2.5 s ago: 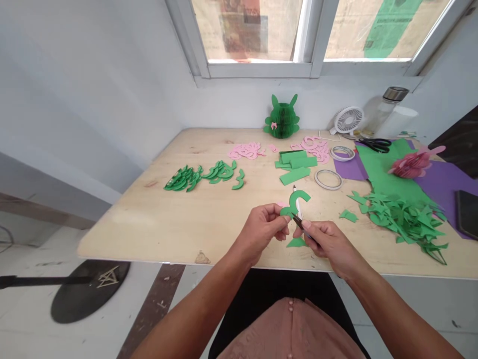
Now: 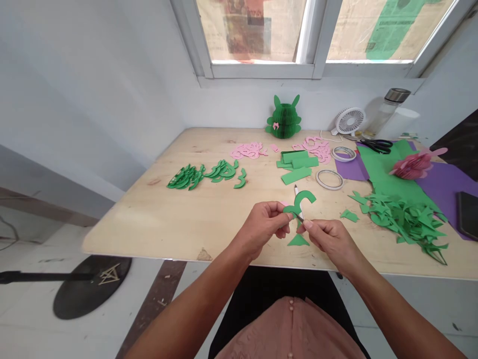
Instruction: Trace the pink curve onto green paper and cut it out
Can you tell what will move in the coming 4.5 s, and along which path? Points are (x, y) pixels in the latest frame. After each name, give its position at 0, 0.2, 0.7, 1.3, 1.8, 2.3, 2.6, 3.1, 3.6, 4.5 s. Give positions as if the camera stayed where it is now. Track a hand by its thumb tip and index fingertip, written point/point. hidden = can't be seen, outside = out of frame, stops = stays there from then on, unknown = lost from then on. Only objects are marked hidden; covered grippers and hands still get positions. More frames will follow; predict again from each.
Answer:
green paper curved cutout: (297, 204) (298, 205) (299, 206) (300, 208) (301, 211) (298, 211) (298, 209) (297, 213) (292, 215) (291, 208)
small black thread snips: (305, 223) (305, 224) (305, 224) (305, 225) (305, 225) (306, 226) (307, 228) (315, 223) (311, 219) (305, 236)
left hand: (299, 216)/(290, 222) (299, 217)/(290, 223) (299, 218)/(290, 225) (298, 221)/(291, 226) (296, 223)/(288, 227) (298, 223)/(290, 226) (297, 221)/(288, 225) (300, 227)/(299, 230) (296, 228)/(289, 229) (296, 221)/(290, 223)
right hand: (303, 221)/(297, 238) (303, 221)/(297, 238) (303, 223)/(298, 240) (303, 224)/(297, 240) (304, 226)/(298, 240) (304, 226)/(300, 240) (307, 228)/(301, 245) (298, 226)/(300, 229) (303, 225)/(299, 229) (305, 230)/(297, 246)

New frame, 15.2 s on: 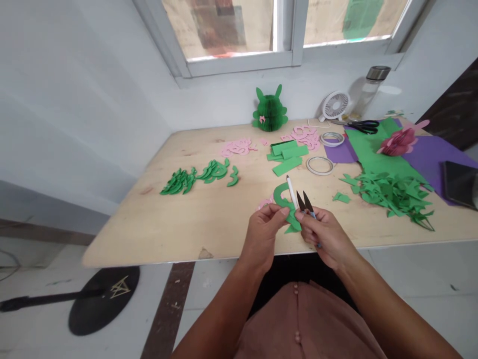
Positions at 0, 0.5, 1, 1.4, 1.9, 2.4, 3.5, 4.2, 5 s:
green paper curved cutout: (286, 206) (291, 219) (290, 215) (288, 213) (282, 217) (288, 226) (289, 222) (293, 226) (292, 225)
small black thread snips: (307, 207) (312, 205) (308, 206) (306, 205) (302, 218) (307, 212) (308, 231) stops
left hand: (291, 209)/(288, 217) (287, 211)/(292, 209) (282, 211)/(281, 202) (291, 214)/(284, 218) (286, 215)/(278, 217) (293, 223)/(286, 225) (293, 220)/(285, 222) (297, 222)/(289, 223) (297, 221)/(288, 222)
right hand: (295, 213)/(298, 220) (301, 204)/(301, 217) (292, 213)/(295, 217) (294, 211)/(293, 216) (303, 220)/(311, 242) (293, 218)/(294, 220) (307, 225)/(300, 241) (305, 228)/(307, 251) (303, 228)/(301, 241)

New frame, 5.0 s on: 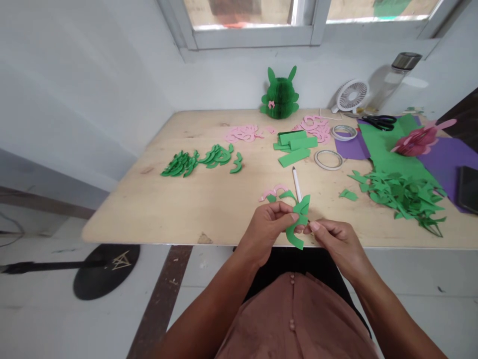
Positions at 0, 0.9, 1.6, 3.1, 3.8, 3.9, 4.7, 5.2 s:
small black thread snips: (311, 224) (324, 207) (321, 210) (311, 229) (310, 227) stops
right hand: (308, 223)/(304, 237) (319, 214)/(309, 214) (306, 215)/(307, 219) (312, 228)/(304, 242) (309, 227)/(297, 235) stops

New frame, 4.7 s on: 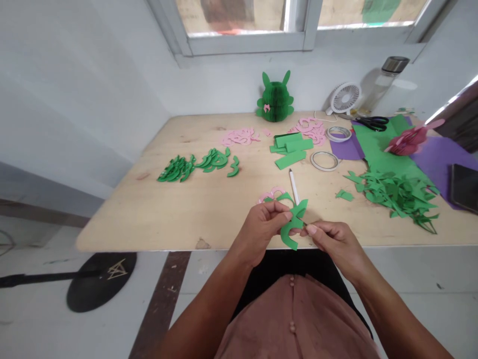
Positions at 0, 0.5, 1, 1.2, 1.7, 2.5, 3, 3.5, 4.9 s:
green paper curved cutout: (294, 221) (294, 220) (293, 219) (293, 219) (288, 214) (293, 206) (274, 199) (281, 205) (288, 203)
small black thread snips: (307, 226) (306, 225) (306, 224) (306, 224) (312, 217) (321, 207) (314, 209) (310, 208) (314, 205)
left hand: (297, 213)/(291, 219) (297, 213)/(291, 219) (295, 212)/(290, 217) (296, 212)/(290, 217) (288, 210)/(285, 214) (267, 212)/(266, 199) (285, 212)/(279, 212) (291, 215)/(285, 218) (294, 215)/(288, 217)
right hand: (305, 226)/(294, 235) (304, 225)/(295, 238) (305, 225)/(296, 238) (304, 225)/(296, 238) (314, 217)/(302, 229) (302, 207)/(307, 220) (299, 211)/(296, 216) (293, 212)/(297, 222) (300, 211)/(305, 220)

